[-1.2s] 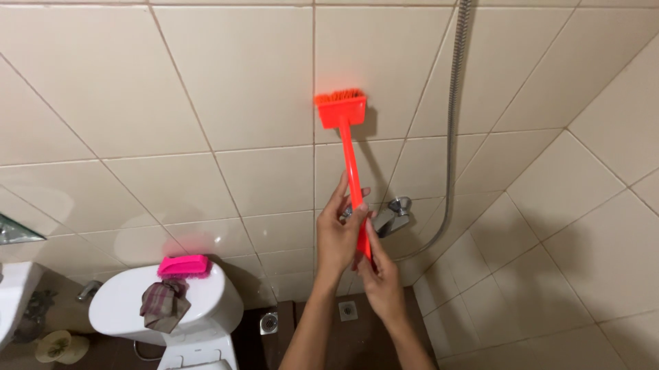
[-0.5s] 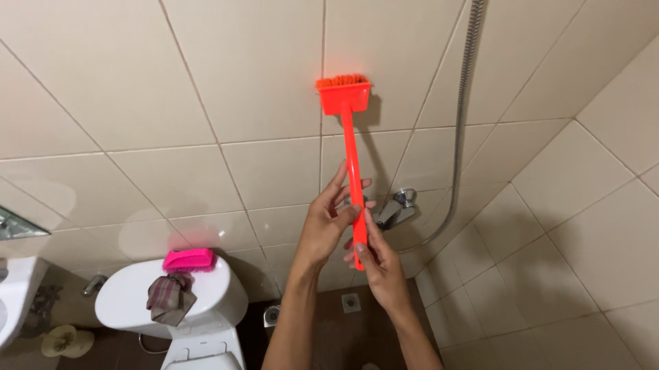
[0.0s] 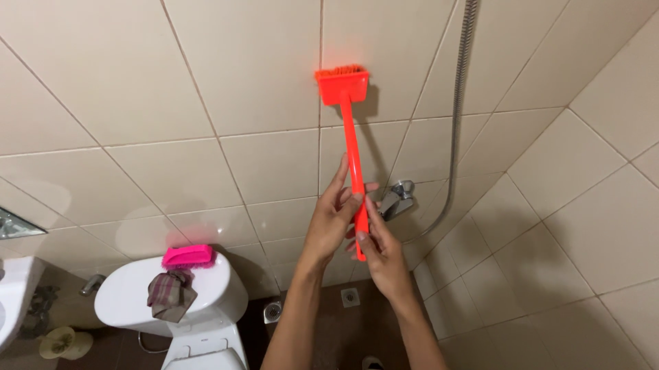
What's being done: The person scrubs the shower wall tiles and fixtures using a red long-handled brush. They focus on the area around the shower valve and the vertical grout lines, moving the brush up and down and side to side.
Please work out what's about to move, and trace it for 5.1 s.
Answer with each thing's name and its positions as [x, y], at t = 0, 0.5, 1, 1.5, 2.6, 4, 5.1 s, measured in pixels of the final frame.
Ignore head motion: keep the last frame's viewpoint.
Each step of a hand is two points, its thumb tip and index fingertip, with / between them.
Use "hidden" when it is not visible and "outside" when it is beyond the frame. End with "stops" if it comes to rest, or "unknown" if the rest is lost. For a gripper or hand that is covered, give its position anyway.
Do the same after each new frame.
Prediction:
red long-handled scrub brush: [352, 144] [351, 133] [358, 91] [374, 128] [369, 113] [362, 132] [340, 174]
left hand: [358, 195]/[344, 155] [356, 189]/[343, 145] [367, 152]/[350, 102] [384, 183]/[367, 138] [379, 171]/[361, 125] [374, 186]/[357, 146] [351, 216]/[348, 193]
right hand: [359, 231]/[368, 198] [353, 225]/[363, 190] [359, 193]/[366, 157] [373, 216]/[380, 186] [375, 206]/[380, 173] [374, 216]/[378, 188] [357, 245]/[357, 218]

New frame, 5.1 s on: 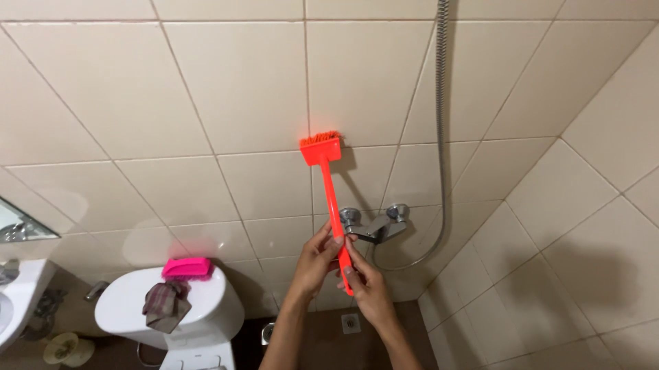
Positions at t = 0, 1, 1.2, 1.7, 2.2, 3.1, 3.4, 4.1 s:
red long-handled scrub brush: [332, 196] [400, 180] [400, 172] [399, 173] [397, 172] [392, 152] [395, 137] [401, 126]
left hand: [340, 238]/[339, 215] [414, 225]/[404, 198] [418, 220]/[392, 183] [417, 219]/[395, 183] [417, 219]/[395, 180] [404, 204]/[387, 162] [405, 193]/[390, 147] [410, 182]/[392, 137]
right hand: [345, 267]/[348, 240] [415, 252]/[414, 229] [418, 247]/[417, 223] [416, 247]/[414, 223] [413, 246]/[411, 223] [401, 234]/[402, 211] [401, 221]/[407, 198] [405, 210]/[411, 187]

